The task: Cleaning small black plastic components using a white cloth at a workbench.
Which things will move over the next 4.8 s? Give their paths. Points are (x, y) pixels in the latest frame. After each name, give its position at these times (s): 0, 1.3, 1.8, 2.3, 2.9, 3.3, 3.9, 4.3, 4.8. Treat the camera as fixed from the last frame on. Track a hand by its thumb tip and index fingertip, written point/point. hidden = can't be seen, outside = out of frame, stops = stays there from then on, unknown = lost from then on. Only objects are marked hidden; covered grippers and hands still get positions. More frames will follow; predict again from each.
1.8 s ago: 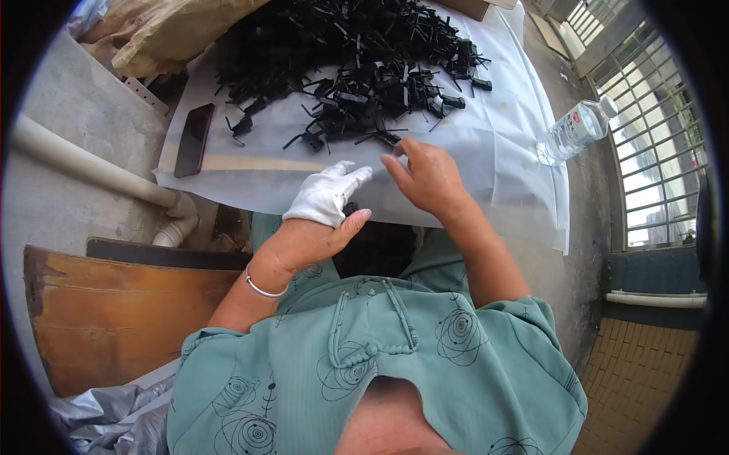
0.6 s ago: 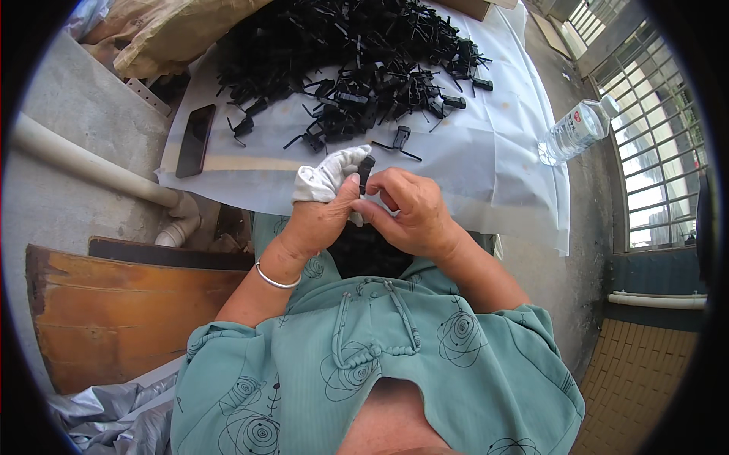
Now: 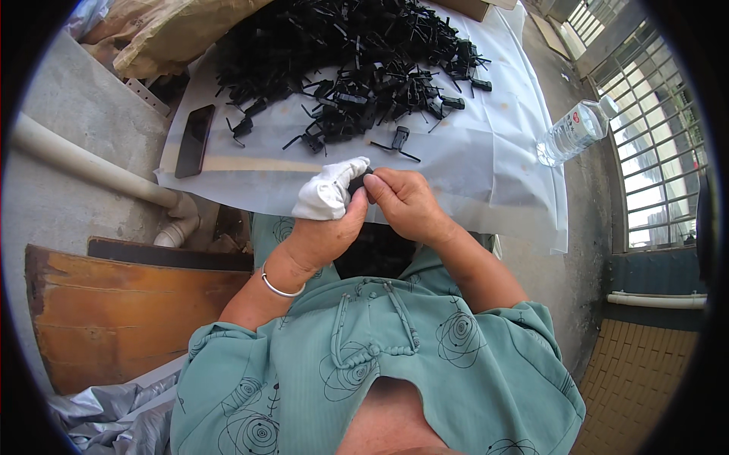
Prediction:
small black plastic component: (358, 182) (364, 202) hidden hidden hidden hidden hidden hidden hidden
small black plastic component: (400, 139) (400, 139) (357, 170) (356, 175) (341, 168) (350, 182) (355, 194) (339, 187) (339, 187)
small black plastic component: (311, 142) (311, 142) (311, 142) (311, 142) (311, 142) (311, 142) (311, 142) (317, 145) (348, 154)
left hand: (362, 189)/(360, 164) (365, 207)/(369, 192) (341, 169)/(349, 159) (359, 192)/(360, 171) (345, 178)/(345, 157) (351, 194)/(362, 168) (360, 204)/(365, 184) (306, 140)/(325, 123) (344, 163)/(342, 149)
right hand: (366, 179)/(370, 195) (381, 186)/(387, 196) (370, 201)/(378, 192) (366, 178)/(376, 191) (369, 183)/(372, 185) (361, 196)/(369, 197) (363, 189)/(370, 204) (372, 184)/(383, 199) (348, 192)/(347, 176)

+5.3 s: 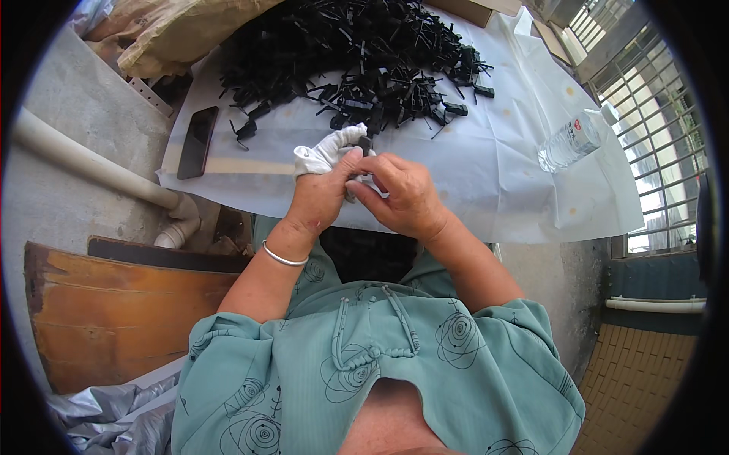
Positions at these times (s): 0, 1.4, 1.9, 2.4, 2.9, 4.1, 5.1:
small black plastic component: (364, 148) (359, 184) (361, 192) (359, 195) (340, 209) hidden hidden
small black plastic component: hidden (363, 148) (363, 148) (363, 148) (363, 148) (376, 154) (350, 168)
left hand: (358, 147)/(361, 131) (356, 186)/(369, 168) (358, 193)/(372, 175) (360, 204)/(366, 185) (349, 214)/(346, 189) (371, 161)/(376, 140) (352, 172)/(355, 150)
right hand: (357, 182)/(362, 169) (377, 187)/(377, 180) (373, 192)/(380, 192) (362, 196)/(371, 205) (367, 200)/(375, 206) (381, 173)/(385, 171) (379, 196)/(379, 191)

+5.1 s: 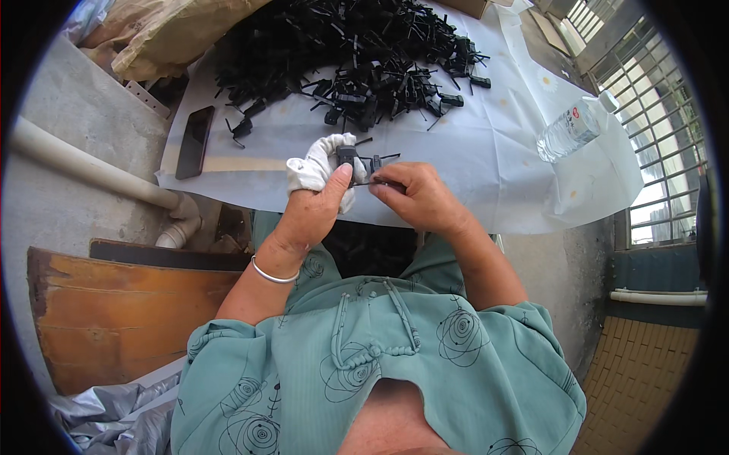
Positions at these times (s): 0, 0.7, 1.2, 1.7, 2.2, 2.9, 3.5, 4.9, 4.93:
small black plastic component: (345, 162) (357, 179) hidden hidden hidden hidden hidden hidden hidden
small black plastic component: (376, 166) (376, 166) (375, 169) (357, 184) (353, 174) (333, 168) (347, 187) hidden hidden
left hand: (348, 165)/(351, 143) (361, 191)/(366, 171) (346, 188)/(344, 180) (357, 181)/(369, 174) (358, 189)/(358, 169) (342, 173)/(345, 148) (354, 201)/(368, 170) (348, 180)/(356, 167) (351, 181)/(357, 167)
right hand: (376, 189)/(376, 184) (365, 184)/(373, 193) (375, 180)/(394, 177) (372, 201)/(363, 178) (366, 176)/(371, 187) (368, 191)/(371, 186) (355, 190)/(366, 189) (361, 194)/(357, 173) (359, 188)/(362, 174)

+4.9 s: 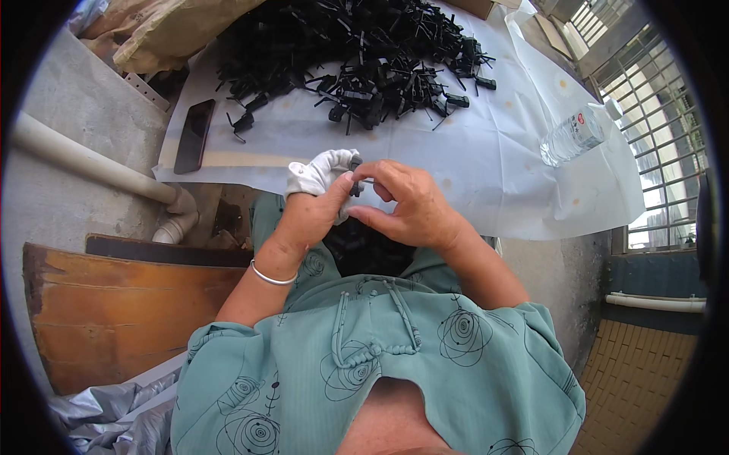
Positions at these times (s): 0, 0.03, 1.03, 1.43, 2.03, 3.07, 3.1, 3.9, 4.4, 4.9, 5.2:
small black plastic component: (355, 174) (357, 172) (337, 165) (350, 179) (367, 205) hidden hidden hidden hidden hidden hidden
small black plastic component: hidden hidden hidden hidden hidden (380, 138) (376, 147) (341, 182) (355, 179) (359, 174) (353, 178)
left hand: (352, 179)/(360, 166) (354, 180)/(361, 166) (344, 171)/(343, 149) (356, 188)/(363, 165) (356, 149)/(360, 125) (333, 140)/(328, 119) (330, 137)/(327, 120) (332, 174)/(339, 168) (360, 190)/(362, 168) (357, 193)/(360, 171) (359, 191)/(353, 167)
right hand: (364, 193)/(360, 172) (363, 187)/(366, 174) (371, 188)/(374, 184) (363, 182)/(368, 183) (400, 170)/(409, 187) (393, 138)/(395, 143) (392, 141)/(393, 147) (363, 204)/(362, 196) (359, 173)/(371, 181) (362, 179)/(370, 196) (359, 177)/(365, 193)

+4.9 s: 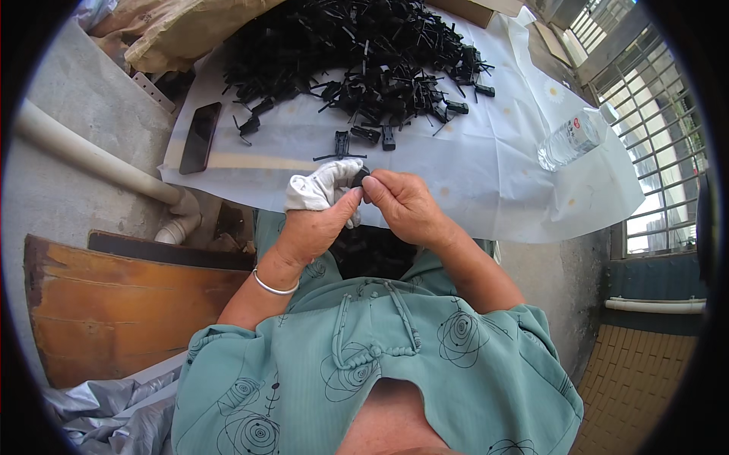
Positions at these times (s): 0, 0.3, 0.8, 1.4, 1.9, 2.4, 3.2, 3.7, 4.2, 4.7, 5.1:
small black plastic component: (341, 143) (341, 143) (341, 143) (341, 143) (337, 147) (356, 166) (346, 171) (356, 179) hidden hidden hidden
small black plastic component: (366, 134) (366, 134) (366, 134) (366, 134) (366, 134) (366, 134) (366, 134) (366, 134) (364, 134) (353, 165) (358, 167)
left hand: (359, 195)/(362, 174) (361, 193)/(356, 171) (349, 189)/(356, 163) (356, 199)/(357, 175) (338, 157)/(329, 139) (358, 179)/(361, 161) (349, 174)/(354, 155) (361, 186)/(365, 166) (343, 175)/(349, 156) (354, 170)/(354, 152) (359, 179)/(360, 159)
right hand: (365, 182)/(371, 199) (361, 180)/(367, 196) (366, 200)/(370, 188) (356, 188)/(366, 197) (361, 172)/(365, 165) (363, 164)/(371, 177) (372, 182)/(372, 176) (361, 180)/(368, 191) (373, 147)/(380, 129) (362, 194)/(361, 171) (367, 169)/(374, 178)

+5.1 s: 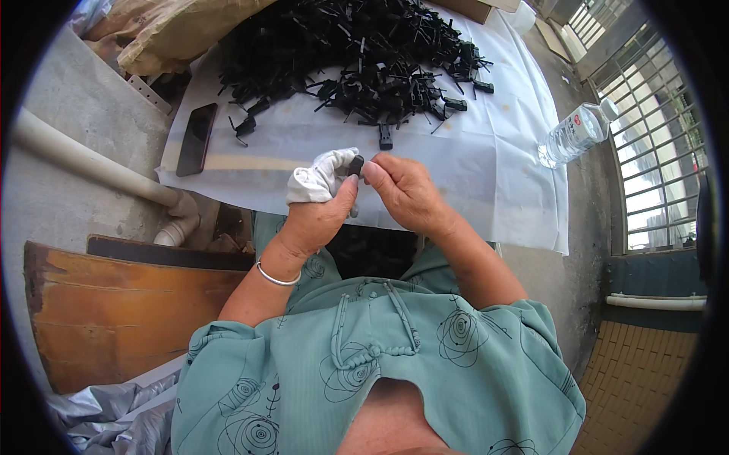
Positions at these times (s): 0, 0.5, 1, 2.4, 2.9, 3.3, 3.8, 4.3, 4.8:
small black plastic component: (385, 136) (385, 136) (385, 136) (357, 168) (356, 174) (342, 164) (351, 177) (360, 190) hidden
tangled bunch of black plastic components: (374, 94) (374, 94) (374, 94) (374, 94) (374, 94) (374, 94) (374, 94) (374, 94) (352, 118)
left hand: (357, 179)/(358, 159) (356, 178)/(351, 155) (354, 187)/(369, 169) (352, 166)/(358, 156) (359, 185)/(359, 161) (348, 171)/(344, 151) (356, 188)/(366, 170) (365, 201)/(371, 174) (354, 180)/(356, 172)
right hand: (364, 168)/(373, 178) (364, 172)/(363, 182) (363, 181)/(367, 174) (356, 197)/(359, 180) (361, 176)/(369, 187) (368, 183)/(371, 182) (366, 178)/(372, 178) (385, 145)/(395, 159) (385, 145)/(391, 132)

